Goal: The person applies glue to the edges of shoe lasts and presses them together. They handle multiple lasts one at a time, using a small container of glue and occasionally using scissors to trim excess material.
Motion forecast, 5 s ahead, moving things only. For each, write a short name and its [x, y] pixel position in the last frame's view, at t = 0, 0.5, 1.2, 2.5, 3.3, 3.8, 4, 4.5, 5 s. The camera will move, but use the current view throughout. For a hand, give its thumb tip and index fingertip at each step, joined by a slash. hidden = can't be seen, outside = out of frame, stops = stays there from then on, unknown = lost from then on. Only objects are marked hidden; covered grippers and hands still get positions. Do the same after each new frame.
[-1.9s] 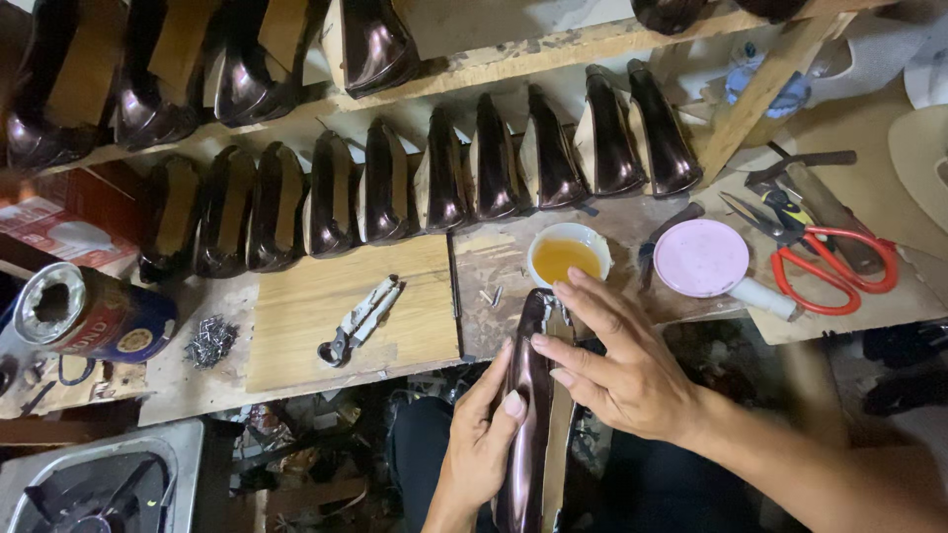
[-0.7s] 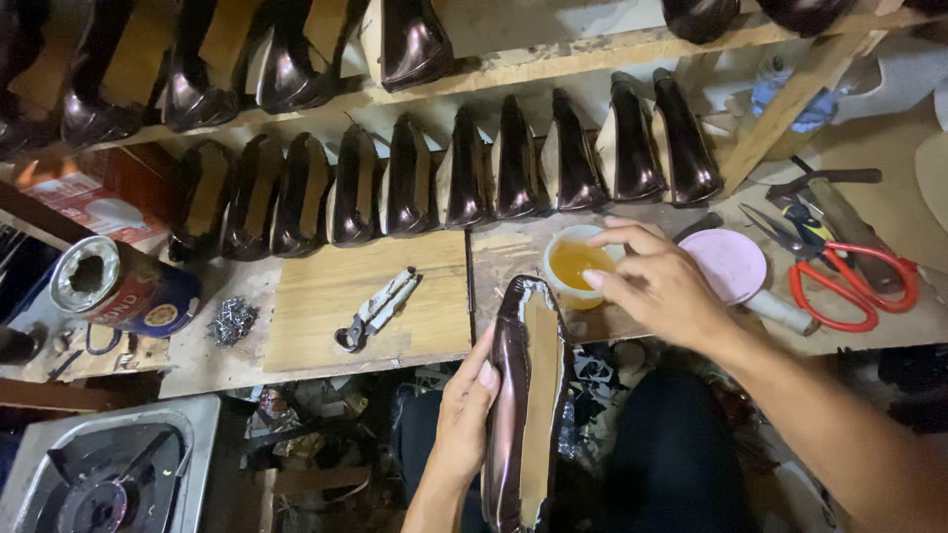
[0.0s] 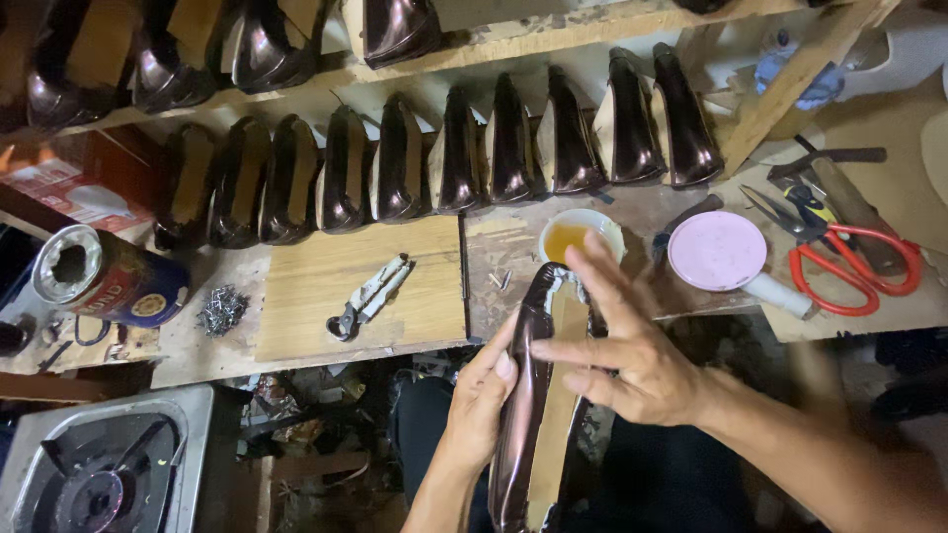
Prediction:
glossy dark brown shoe on a last: [539, 400] [536, 386] [496, 357] [522, 355] [521, 353] [502, 354] [499, 375] [523, 404] [546, 416]
left hand: [508, 358]/[521, 313] [502, 341]/[512, 297] [450, 322]/[477, 301] [491, 314]/[500, 273] [486, 307]/[518, 289] [459, 324]/[468, 287] [448, 331]/[476, 303] [490, 392]/[494, 327] [528, 411]/[526, 338]
right hand: [567, 389]/[542, 378] [559, 427]/[534, 405] [571, 367]/[550, 356] [537, 490]/[504, 466] [546, 482]/[518, 451] [567, 385]/[558, 359] [574, 278]/[579, 244] [592, 274]/[597, 292] [556, 393]/[536, 368]

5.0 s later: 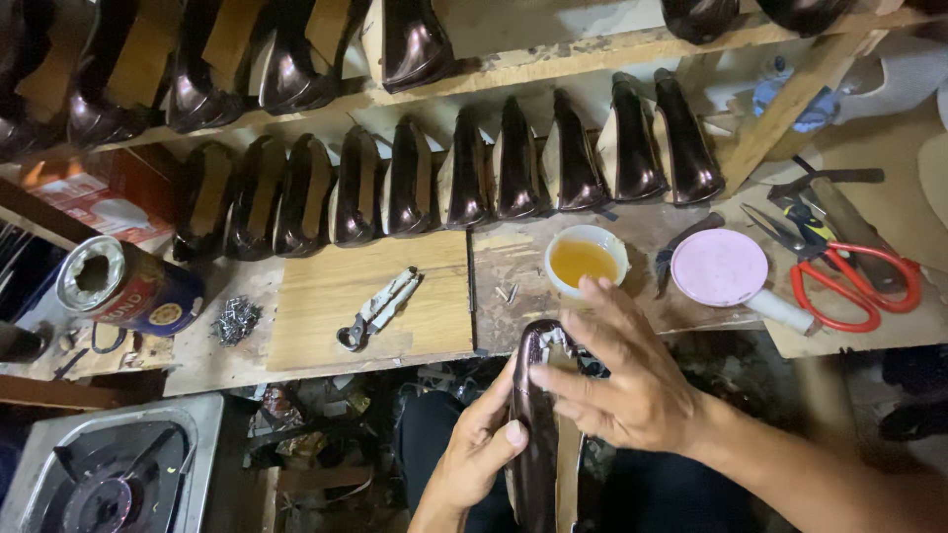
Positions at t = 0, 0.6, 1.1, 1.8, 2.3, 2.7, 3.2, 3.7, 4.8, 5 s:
glossy dark brown shoe on a last: [545, 432] [549, 438] [540, 436] [540, 434] [482, 408] [488, 414] [517, 372] stops
left hand: [526, 427]/[525, 352] [532, 437]/[530, 360] [527, 425]/[524, 354] [522, 433]/[511, 358] [415, 394]/[501, 366] [423, 417]/[475, 357] [468, 376]/[489, 319] [472, 369]/[495, 319] [468, 345]/[511, 317] [464, 346]/[508, 315]
right hand: [554, 408]/[534, 381] [568, 385]/[548, 358] [557, 438]/[538, 412] [573, 367]/[554, 337] [605, 337]/[581, 291] [570, 302]/[582, 268] [550, 460]/[526, 420] [533, 481]/[503, 459] [523, 504]/[490, 477] [540, 515]/[512, 487]

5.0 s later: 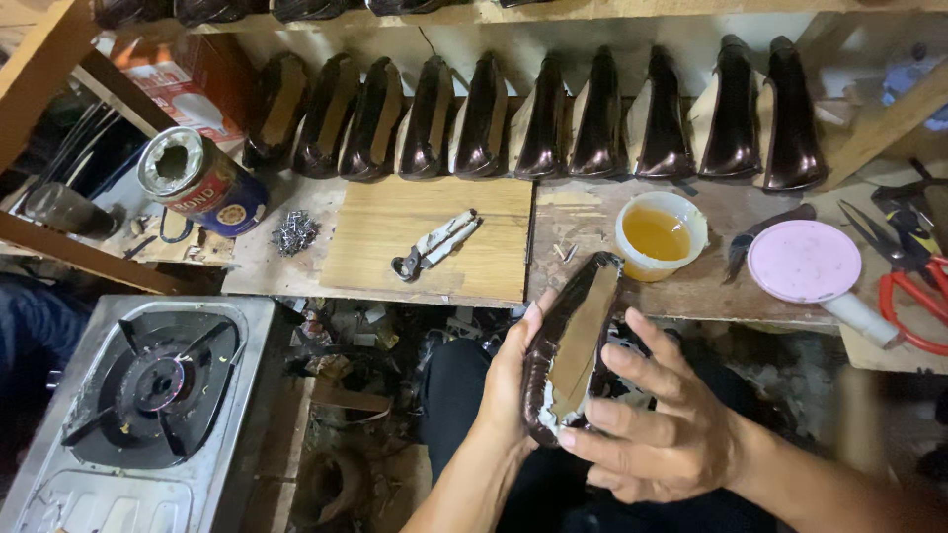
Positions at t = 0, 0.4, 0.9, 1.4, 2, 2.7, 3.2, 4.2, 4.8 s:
glossy dark brown shoe on a last: [572, 346] [568, 339] [537, 355] [544, 359] [579, 358] [580, 385] [550, 397] [571, 403] [567, 404]
left hand: [528, 307]/[573, 285] [522, 335]/[541, 279] [495, 353]/[507, 295] [495, 331]/[512, 295] [538, 336]/[552, 296] [533, 368]/[556, 321] [504, 381]/[541, 334] [529, 404]/[558, 354] [541, 416]/[550, 361]
right hand: [587, 485]/[563, 453] [568, 460]/[547, 428] [631, 273]/[648, 234] [655, 274]/[651, 279] [585, 461]/[560, 436] [631, 366]/[613, 343] [647, 281]/[666, 261] [598, 382]/[581, 361] [621, 363]/[606, 343]

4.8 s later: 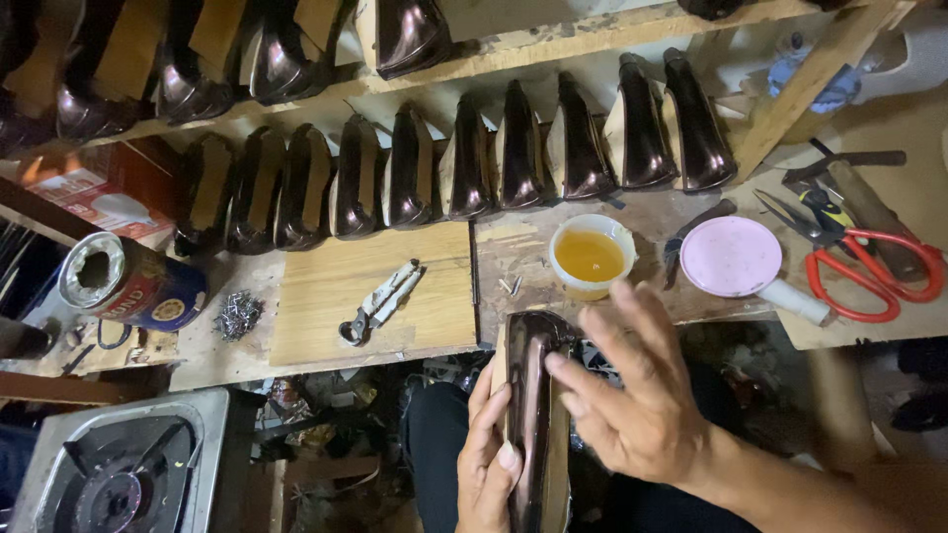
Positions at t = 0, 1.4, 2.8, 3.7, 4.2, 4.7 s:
glossy dark brown shoe on a last: [533, 429] [525, 439] [522, 431] [522, 415] [495, 421] [506, 423]
left hand: [508, 448]/[512, 388] [470, 445]/[511, 380] [470, 421]/[509, 363] [479, 391]/[501, 350] [445, 406]/[476, 355] [453, 413]/[488, 356]
right hand: [568, 383]/[548, 366] [561, 380]/[537, 340] [551, 404]/[524, 372] [536, 438]/[511, 399] [590, 283]/[595, 245] [582, 295]/[597, 253]

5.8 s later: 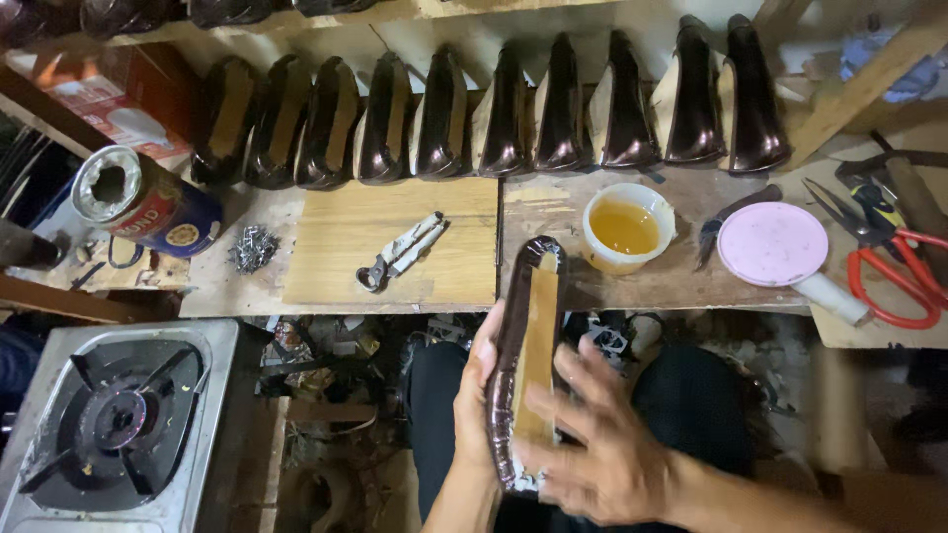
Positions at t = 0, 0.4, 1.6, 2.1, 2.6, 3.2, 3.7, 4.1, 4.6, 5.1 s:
glossy dark brown shoe on a last: [526, 363] [513, 355] [518, 311] outside outside outside outside stops
left hand: [479, 346]/[513, 302] [467, 330]/[499, 291] [412, 304]/[514, 297] [488, 225]/[492, 223] [487, 238]/[491, 233] [494, 243]/[493, 233] [490, 243]/[491, 235] [490, 243]/[491, 234] [490, 234]/[485, 229] [491, 244]/[489, 233]
right hand: [541, 483]/[510, 438] [552, 490]/[529, 438] [636, 405]/[650, 277] [702, 183]/[811, 66] outside outside [580, 62]/outside outside outside outside

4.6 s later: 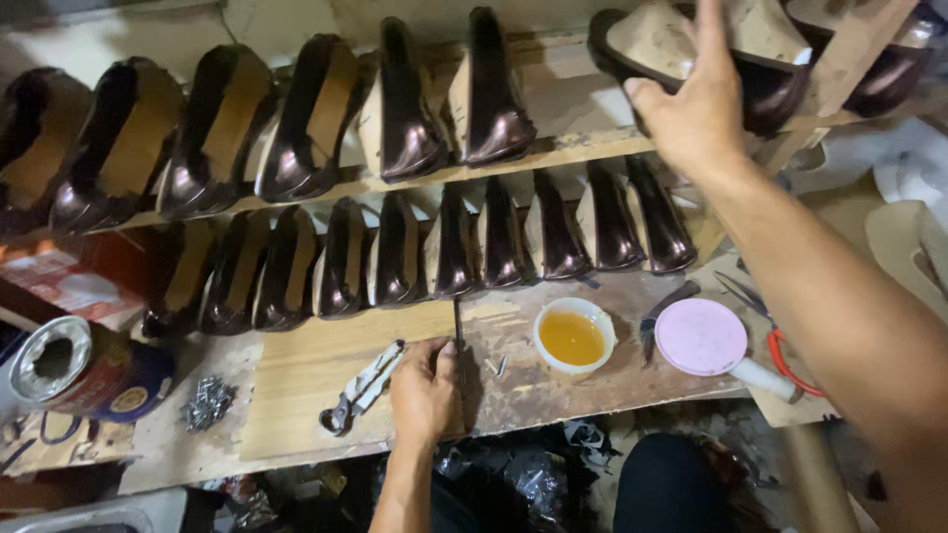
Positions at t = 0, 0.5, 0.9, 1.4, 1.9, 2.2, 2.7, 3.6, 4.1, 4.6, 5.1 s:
glossy dark brown shoe on a last: [649, 59] [650, 54] [603, 302] [499, 423] [493, 435] [498, 451] [539, 486] [547, 492] [501, 464] [497, 462] [530, 462]
left hand: [449, 346]/[445, 342] [451, 356]/[449, 346] [454, 356]/[450, 349] [481, 420]/[490, 382] [458, 426]/[473, 397] [464, 423]/[482, 391] [498, 449]/[531, 404] [516, 461]/[531, 411] [457, 443]/[481, 401] [450, 428]/[476, 383] [486, 422]/[510, 373]
right hand: [635, 86]/outside [634, 91]/outside [635, 398]/[725, 356] outside/[541, 503] [563, 372]/[570, 326] [570, 361]/[583, 343] [567, 521]/[533, 452] [562, 518]/[540, 489] [579, 419]/[571, 392] [567, 377]/[581, 381] outside

